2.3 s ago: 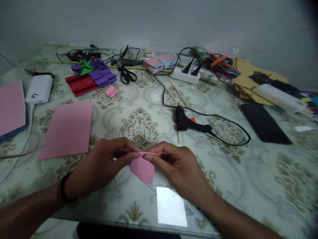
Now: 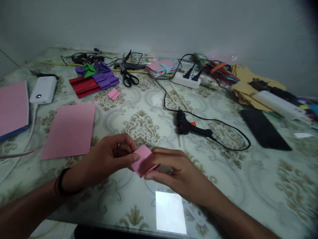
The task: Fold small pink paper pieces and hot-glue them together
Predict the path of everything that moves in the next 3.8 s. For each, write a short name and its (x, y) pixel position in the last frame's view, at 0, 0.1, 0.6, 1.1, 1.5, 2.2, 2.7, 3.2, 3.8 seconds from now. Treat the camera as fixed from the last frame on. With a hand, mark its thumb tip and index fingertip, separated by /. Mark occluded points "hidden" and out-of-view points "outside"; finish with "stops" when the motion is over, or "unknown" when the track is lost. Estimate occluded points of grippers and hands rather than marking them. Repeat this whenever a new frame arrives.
left hand: (143, 159)/(134, 158) (144, 160)/(133, 157) (143, 161)/(142, 164) (142, 158)/(137, 166) (142, 159)/(142, 167) (139, 153)/(136, 160) (144, 159)/(145, 160) (145, 161)/(147, 162) (142, 153)/(139, 158)
right hand: (142, 176)/(142, 177) (143, 169)/(147, 170) (142, 165)/(145, 152) (142, 160)/(152, 171) (144, 162)/(146, 164) (145, 157)/(149, 162) (149, 156)/(149, 161) (148, 160)/(149, 166) (145, 156)/(146, 159)

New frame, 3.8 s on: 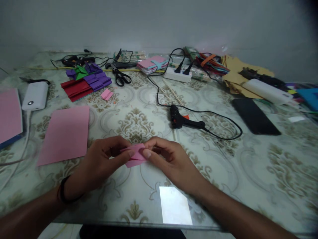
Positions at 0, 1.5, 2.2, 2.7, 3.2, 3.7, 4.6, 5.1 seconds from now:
small pink folded paper: (135, 155) (137, 164) (135, 159) (130, 149) (133, 154) (139, 145) (141, 149) (138, 150)
left hand: (136, 150)/(134, 156) (138, 158)/(130, 174) (140, 161)/(139, 167) (130, 140)/(137, 156) (128, 142)/(137, 163) (133, 155)/(138, 135) (137, 157)/(141, 140) (134, 151)/(134, 149)
right hand: (138, 153)/(140, 156) (137, 157)/(146, 167) (140, 152)/(147, 169) (138, 166)/(134, 144) (138, 165)/(135, 151) (142, 147)/(142, 142) (144, 144)/(144, 144) (142, 151)/(142, 148)

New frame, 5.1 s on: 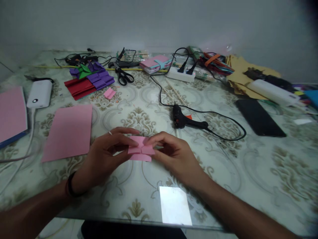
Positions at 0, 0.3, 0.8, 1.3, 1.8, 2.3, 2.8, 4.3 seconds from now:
left hand: (136, 150)/(137, 148) (139, 148)/(137, 147) (139, 147)/(133, 151) (141, 151)/(133, 155) (137, 151)/(131, 151) (138, 151)/(128, 154) (137, 144)/(132, 145) (141, 151)/(143, 149)
right hand: (144, 150)/(145, 147) (143, 149)/(149, 150) (141, 148)/(153, 153) (139, 151)/(154, 154) (137, 155)/(141, 146) (136, 154)/(143, 157) (144, 144)/(150, 152) (144, 151)/(142, 150)

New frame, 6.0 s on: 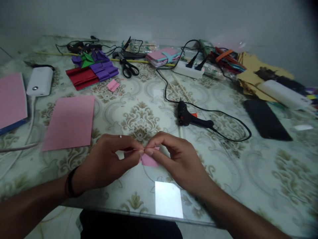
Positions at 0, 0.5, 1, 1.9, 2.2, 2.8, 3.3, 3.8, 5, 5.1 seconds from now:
small pink folded paper: (147, 156) (139, 143) (145, 144) (143, 152) (143, 155) (145, 148) (151, 151) (149, 150) (152, 154) (152, 154)
left hand: (141, 151)/(144, 157) (140, 143)/(136, 150) (143, 143)/(140, 155) (142, 153)/(142, 158) (140, 157)/(134, 163) (142, 146)/(139, 150) (143, 153)/(141, 157) (144, 145)/(145, 148) (145, 153)/(146, 158) (145, 152)/(145, 159)
right hand: (145, 148)/(147, 153) (147, 143)/(150, 148) (148, 142)/(151, 149) (145, 154)/(152, 160) (146, 158)/(150, 161) (147, 147)/(155, 155) (145, 154)/(148, 156) (146, 148)/(152, 153) (149, 153)/(151, 157) (148, 152)/(151, 156)

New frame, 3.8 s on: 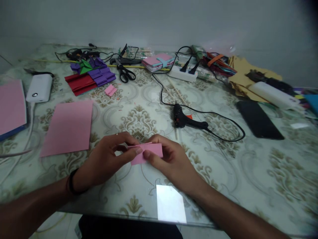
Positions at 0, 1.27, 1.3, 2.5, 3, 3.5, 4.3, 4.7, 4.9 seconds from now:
small pink folded paper: (146, 153) (148, 156) (148, 156) (142, 153) (141, 153) (140, 152) (145, 154) (155, 150) (149, 153)
left hand: (141, 148)/(142, 151) (142, 155)/(142, 161) (141, 155)/(142, 161) (139, 155)/(137, 159) (137, 156)/(135, 160) (138, 152)/(137, 156) (141, 160)/(141, 160) (133, 141)/(129, 145) (141, 151)/(139, 158)
right hand: (142, 151)/(149, 156) (145, 155)/(147, 159) (145, 155)/(147, 159) (144, 157)/(147, 159) (146, 158)/(146, 159) (142, 154)/(146, 156) (139, 159)/(141, 161) (148, 153)/(150, 154) (144, 154)/(146, 155)

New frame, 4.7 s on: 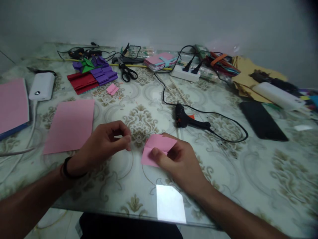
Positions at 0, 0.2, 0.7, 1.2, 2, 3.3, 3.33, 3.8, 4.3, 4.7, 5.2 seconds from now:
small pink folded paper: (157, 149) (151, 152) (145, 147) (146, 143) (141, 151) (140, 154) (141, 154) (140, 156) (145, 148) (145, 157) (141, 152)
left hand: (134, 140)/(130, 144) (142, 150)/(140, 157) (139, 143)/(133, 158) (137, 143)/(136, 135) (141, 152)/(143, 155) (141, 153)/(140, 157) (141, 153)/(140, 158) (140, 154)/(135, 160) (138, 147)/(135, 153) (138, 159)/(133, 162) (136, 152)/(135, 153)
right hand: (149, 152)/(151, 153) (145, 153)/(147, 155) (145, 144)/(150, 153) (146, 142)/(152, 152) (144, 153)/(147, 154) (143, 154)/(150, 159) (144, 155)/(150, 160) (149, 157)/(153, 161) (145, 150)/(146, 154) (140, 159)/(144, 164) (143, 151)/(145, 152)

